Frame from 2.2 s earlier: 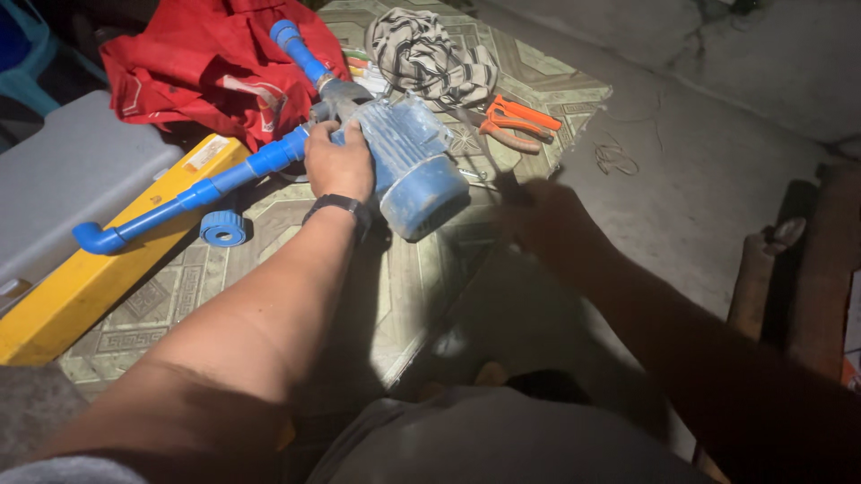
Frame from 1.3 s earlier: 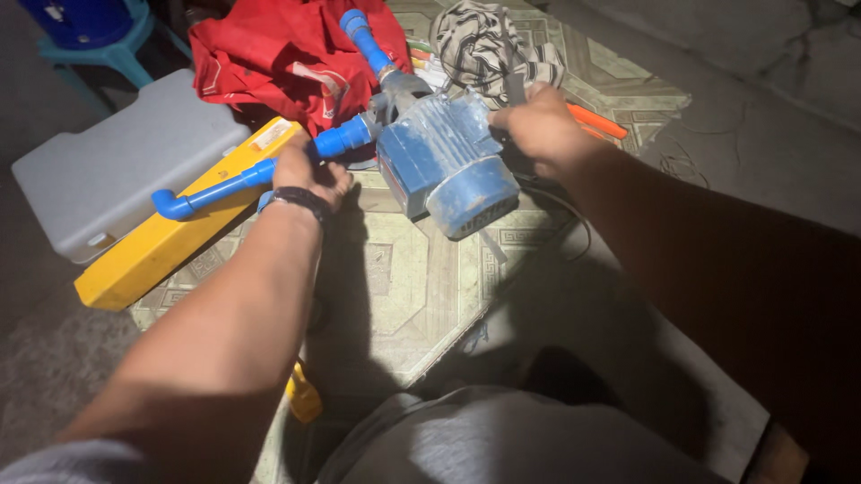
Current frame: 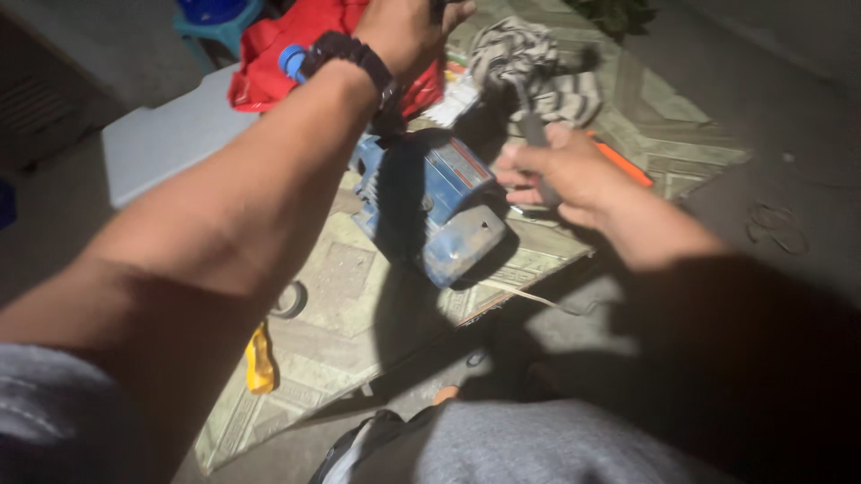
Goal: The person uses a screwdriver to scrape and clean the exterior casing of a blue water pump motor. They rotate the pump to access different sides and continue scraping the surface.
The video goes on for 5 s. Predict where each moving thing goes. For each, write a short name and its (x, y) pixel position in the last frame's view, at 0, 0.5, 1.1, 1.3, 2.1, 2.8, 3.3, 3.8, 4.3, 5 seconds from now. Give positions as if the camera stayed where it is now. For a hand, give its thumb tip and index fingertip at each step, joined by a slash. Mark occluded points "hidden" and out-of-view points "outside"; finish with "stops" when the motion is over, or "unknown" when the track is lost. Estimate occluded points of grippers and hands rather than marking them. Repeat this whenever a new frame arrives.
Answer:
blue water pump with pipes: (428, 195) (452, 173) (463, 163) (470, 160) (460, 161) (434, 159) (435, 149) (436, 157) (435, 157) (443, 156)
gray-handled screwdriver: (533, 128) (559, 182) (531, 250) (597, 194) (540, 192) (475, 201) (449, 180) (465, 196) (462, 198) (463, 208)
left hand: (462, 6)/(452, 5) (485, 47)/(475, 16) (437, 56)/(439, 43) (414, 104)/(400, 93) (413, 169)/(401, 150) (390, 175)/(382, 151) (393, 171)/(385, 148) stops
right hand: (512, 150)/(513, 146) (534, 211)/(536, 206) (516, 276)/(528, 258) (564, 225)/(577, 219) (553, 222)/(523, 171) (513, 227)/(486, 199) (476, 205)/(445, 178) (499, 218)/(483, 194) (484, 206)/(474, 187) (464, 220)/(452, 195)

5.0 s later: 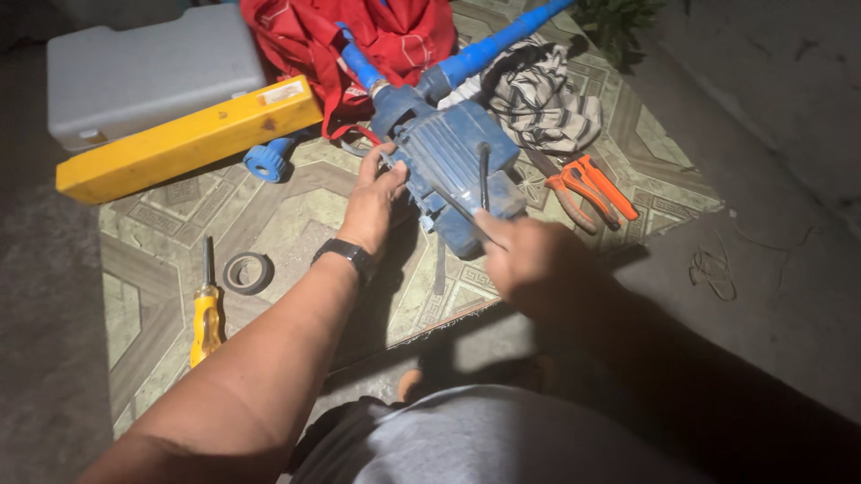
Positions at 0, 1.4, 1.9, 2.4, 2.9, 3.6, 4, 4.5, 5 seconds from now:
gray-handled screwdriver: (478, 222) (481, 206) (481, 212) (457, 200) (453, 183) (510, 198) (511, 204) (494, 133) (504, 147)
right hand: (478, 235)/(468, 207) (511, 236)/(497, 205) (506, 244)/(490, 217) (489, 248)/(458, 204) (482, 221)/(474, 181) (533, 232)/(519, 182) (535, 225)/(515, 194) (527, 124)/(494, 135) (532, 168)/(534, 151)

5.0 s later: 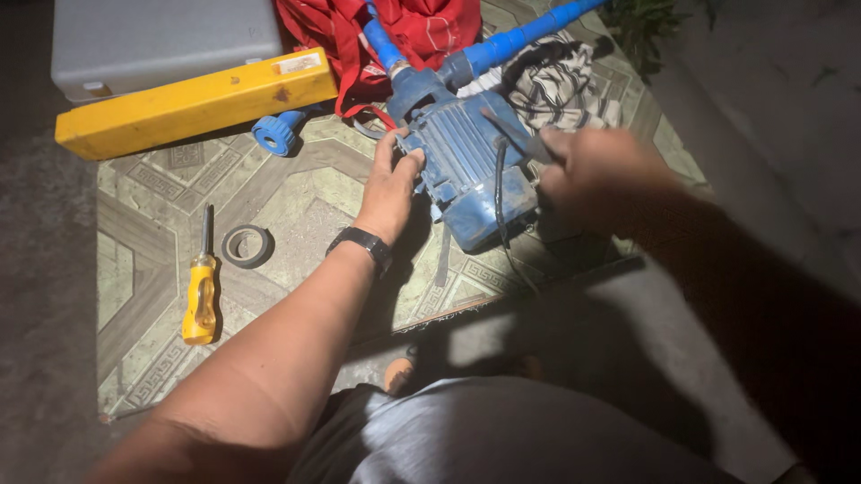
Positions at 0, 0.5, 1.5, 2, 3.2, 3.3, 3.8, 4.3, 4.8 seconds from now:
gray-handled screwdriver: (530, 145) (525, 199) (476, 173) (479, 166) (474, 169) (480, 176) (484, 161) (497, 182) (483, 168)
right hand: (557, 168)/(559, 152) (561, 227)/(583, 238) (477, 200)/(487, 158) (494, 195)/(501, 159) (499, 192)/(492, 155) (497, 202)/(484, 158) (504, 190)/(500, 147) (515, 212)/(513, 169) (486, 196)/(489, 154)

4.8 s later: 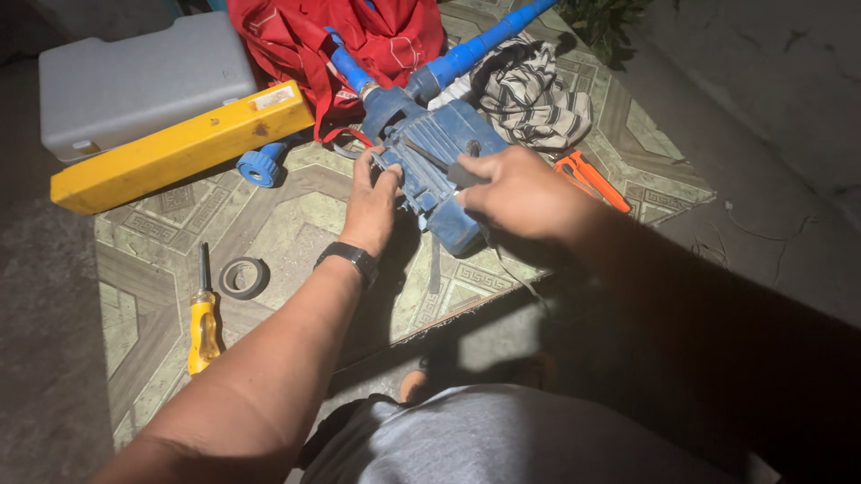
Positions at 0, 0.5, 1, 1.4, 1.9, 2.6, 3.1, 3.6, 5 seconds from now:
gray-handled screwdriver: (455, 172) (464, 180) (488, 195) (488, 204) (453, 184) (475, 187) (507, 209) (453, 176) (465, 185)
right hand: (460, 199)/(460, 159) (489, 210)/(487, 170) (527, 225)/(517, 188) (527, 234)/(528, 231) (463, 204)/(459, 164) (497, 214)/(494, 179) (537, 236)/(521, 187) (471, 201)/(471, 168) (486, 208)/(490, 196)

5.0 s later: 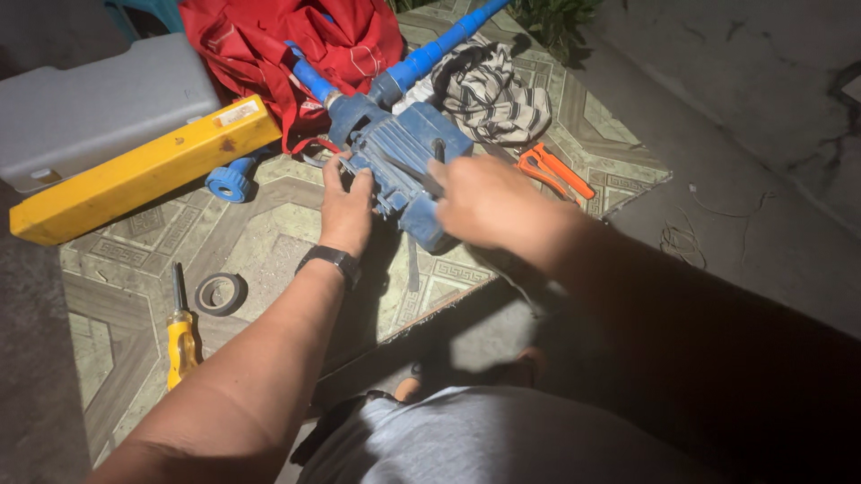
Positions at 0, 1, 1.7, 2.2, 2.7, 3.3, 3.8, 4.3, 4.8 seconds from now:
gray-handled screwdriver: (426, 181) (423, 181) (484, 139) (443, 119) (433, 188) (455, 200) (449, 233) (471, 244) (482, 206)
left hand: (366, 171)/(349, 152) (369, 172)/(350, 153) (371, 170)/(353, 152) (369, 173)/(351, 154) (363, 172)/(345, 154) (359, 172)/(349, 154) (362, 169)/(352, 149) (364, 164)/(352, 146) (366, 153)/(353, 149)
right hand: (448, 202)/(452, 190) (428, 202)/(425, 177) (526, 145)/(516, 138) (479, 87)/(453, 99) (466, 205)/(471, 199) (482, 217)/(492, 217) (456, 253)/(464, 273) (474, 267)/(471, 252) (494, 236)/(490, 201)

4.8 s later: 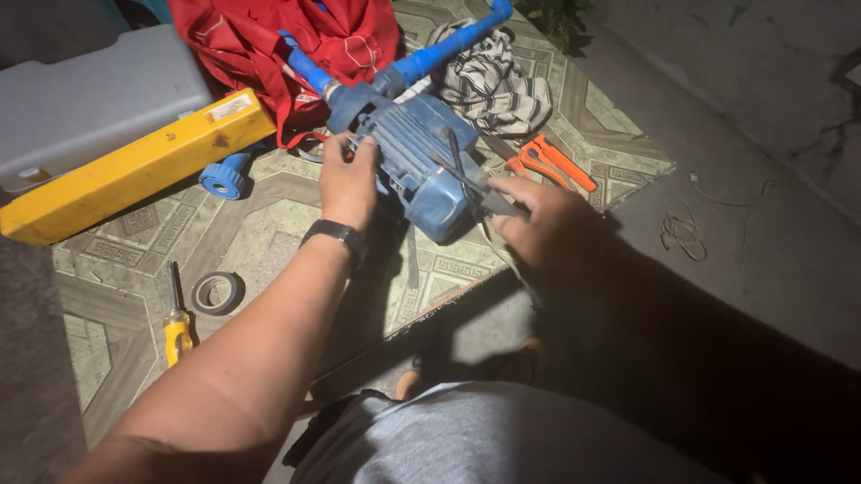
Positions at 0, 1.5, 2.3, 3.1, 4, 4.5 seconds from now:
blue water pump with pipes: (413, 156) (420, 150) (423, 151) stops
gray-handled screwdriver: (487, 196) (434, 166) (469, 136) (465, 139) (475, 144) (528, 152)
left hand: (368, 141)/(354, 137) (381, 140)/(364, 123) (380, 139)/(365, 123) (381, 141)/(366, 126) (392, 136)/(372, 122) (355, 86)/(351, 109)
right hand: (500, 227)/(495, 190) (459, 193)/(442, 151) (488, 158)/(482, 135) (466, 153)/(463, 123) (473, 162)/(476, 130) (513, 184)/(521, 165)

